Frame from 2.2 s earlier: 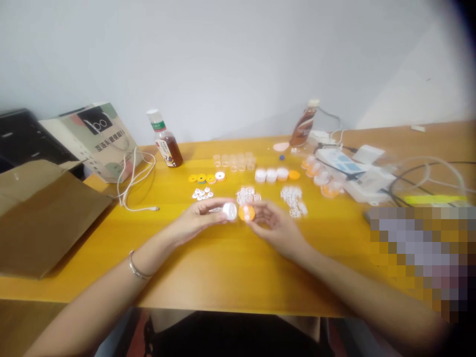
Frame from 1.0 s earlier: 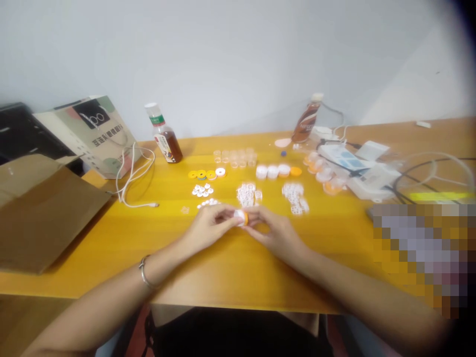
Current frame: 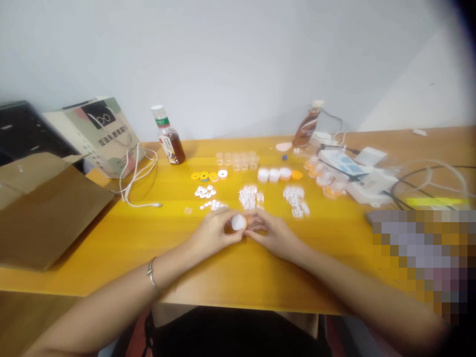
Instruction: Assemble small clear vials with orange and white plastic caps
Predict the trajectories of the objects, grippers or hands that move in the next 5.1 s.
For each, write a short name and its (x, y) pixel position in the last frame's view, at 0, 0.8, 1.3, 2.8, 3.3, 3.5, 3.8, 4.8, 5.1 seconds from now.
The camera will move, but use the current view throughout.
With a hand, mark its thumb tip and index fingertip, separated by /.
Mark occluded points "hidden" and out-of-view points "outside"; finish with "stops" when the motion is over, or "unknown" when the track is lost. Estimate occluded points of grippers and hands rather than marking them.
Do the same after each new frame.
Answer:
small white plastic part: hidden hidden hidden (226, 212) (233, 211) (238, 215) (238, 215) (230, 210) (233, 211)
small white plastic part: hidden hidden (274, 202) (251, 202) (249, 203) (249, 203) (248, 207) (243, 209) (240, 211)
left hand: (243, 231)/(244, 222) (246, 219)/(251, 213) (261, 210)/(261, 211) (228, 211)/(225, 211) (232, 214)/(233, 210) (231, 210)/(235, 207) (228, 206)/(236, 202) (230, 211)/(232, 203) (232, 213)/(234, 206)
right hand: (245, 232)/(242, 219) (292, 213)/(293, 211) (277, 204)/(280, 208) (251, 195)/(255, 200) (250, 200)/(252, 204) (249, 202)/(252, 207) (247, 206)/(250, 211) (243, 214)/(246, 208) (242, 220)/(240, 213)

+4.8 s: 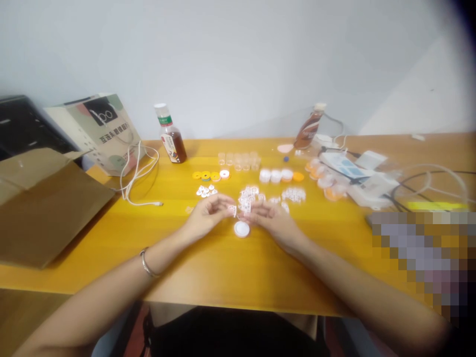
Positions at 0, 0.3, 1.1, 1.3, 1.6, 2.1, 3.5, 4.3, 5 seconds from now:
small white plastic part: (233, 210) (235, 211) (238, 214) (237, 213) (238, 212) (239, 210) (241, 217) (236, 213) (231, 203)
left hand: (233, 211)/(235, 203) (235, 214)/(237, 207) (237, 217)/(241, 209) (238, 216)/(240, 209) (238, 215)/(239, 208) (239, 214)/(238, 207) (236, 218)/(246, 216) (235, 220)/(235, 219) (233, 207)/(234, 199)
right hand: (246, 215)/(248, 209) (245, 221)/(243, 213) (244, 223)/(240, 220) (244, 222)/(239, 219) (243, 220)/(239, 219) (243, 218)/(240, 219) (252, 206)/(254, 198) (248, 210)/(249, 204) (248, 209)/(247, 210)

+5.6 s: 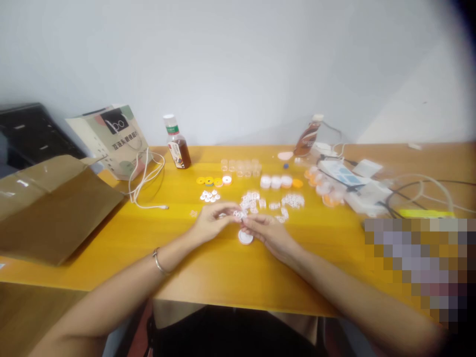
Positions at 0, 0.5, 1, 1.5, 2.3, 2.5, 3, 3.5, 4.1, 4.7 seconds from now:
round white cap insert: (245, 236) (245, 236) (245, 236) (245, 236) (245, 236) (245, 236) (245, 234) (245, 235) (243, 226) (241, 223)
small white plastic part: (237, 214) (237, 211) (234, 217) (237, 219) (237, 217) (236, 218) (243, 230) (242, 228) (239, 221) (240, 217)
small white plastic part: (243, 216) (242, 214) (238, 220) (241, 221) (240, 219) (239, 221) (245, 232) (245, 231) (241, 223) (241, 220)
left hand: (238, 218)/(240, 210) (239, 215)/(241, 207) (234, 220)/(242, 213) (238, 223)/(245, 213) (240, 222)/(240, 207) (241, 222)/(241, 212) (242, 233)/(248, 230) (240, 231)/(247, 229) (242, 225)/(243, 218) (225, 167)/(225, 155)
right hand: (245, 221)/(243, 221) (243, 221)/(242, 222) (238, 224)/(236, 228) (242, 227)/(239, 229) (241, 224)/(240, 229) (246, 232)/(246, 219) (245, 241)/(248, 234) (246, 241)/(248, 235) (241, 234)/(243, 226) (241, 231)/(239, 220)

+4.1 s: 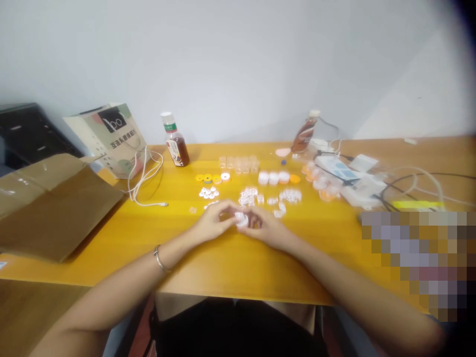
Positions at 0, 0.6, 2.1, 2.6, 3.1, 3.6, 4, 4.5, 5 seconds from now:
small clear vial: (222, 163) (222, 163) (234, 207) (232, 208) (235, 214) (236, 209) (238, 208) (229, 211) (233, 217)
left hand: (241, 219)/(243, 213) (224, 164)/(224, 152) (238, 213)/(240, 201) (234, 213)/(243, 206) (239, 216)/(237, 208) (235, 212)/(242, 206) (235, 216)/(244, 196) (229, 214)/(237, 199) (233, 219)/(236, 211)
right hand: (240, 228)/(242, 221) (240, 226)/(239, 215) (241, 223)/(236, 214) (241, 226)/(237, 226) (239, 228)/(234, 224) (244, 224)/(243, 231) (241, 222)/(237, 221) (238, 227)/(232, 218) (239, 231)/(234, 228)

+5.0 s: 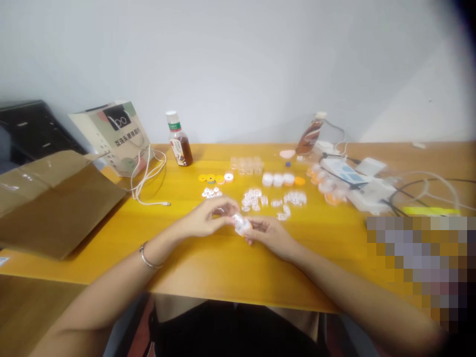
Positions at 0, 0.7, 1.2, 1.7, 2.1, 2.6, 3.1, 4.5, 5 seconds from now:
small clear vial: (236, 219) (239, 221) (241, 219) (242, 220) (237, 219) (241, 222) (242, 221) (242, 211) (240, 215)
left hand: (236, 221)/(239, 213) (237, 221)/(239, 219) (239, 217)/(243, 209) (242, 220)/(240, 217) (235, 222)/(247, 216) (242, 220)/(240, 216) (242, 216)/(241, 216) (235, 209)/(243, 202) (237, 213)/(238, 209)
right hand: (241, 233)/(236, 230) (242, 232)/(237, 230) (242, 230)/(238, 226) (246, 230)/(241, 225) (244, 232)/(243, 239) (243, 231)/(239, 230) (244, 230)/(240, 224) (250, 215)/(242, 224) (245, 222)/(240, 228)

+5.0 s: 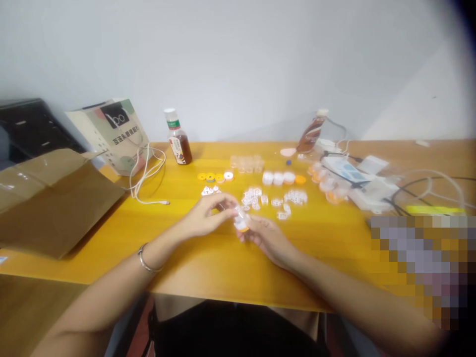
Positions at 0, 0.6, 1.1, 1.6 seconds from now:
orange plastic cap: (243, 229) (246, 219) (250, 224) (248, 217)
round white cap insert: (242, 224) (244, 215) (249, 219) (245, 213)
left hand: (236, 212)/(237, 208) (243, 221)/(244, 214) (246, 220)/(247, 215) (244, 217)/(243, 212)
right hand: (245, 221)/(239, 228) (245, 220)/(237, 222) (255, 208)/(241, 227) (241, 222)/(238, 218)

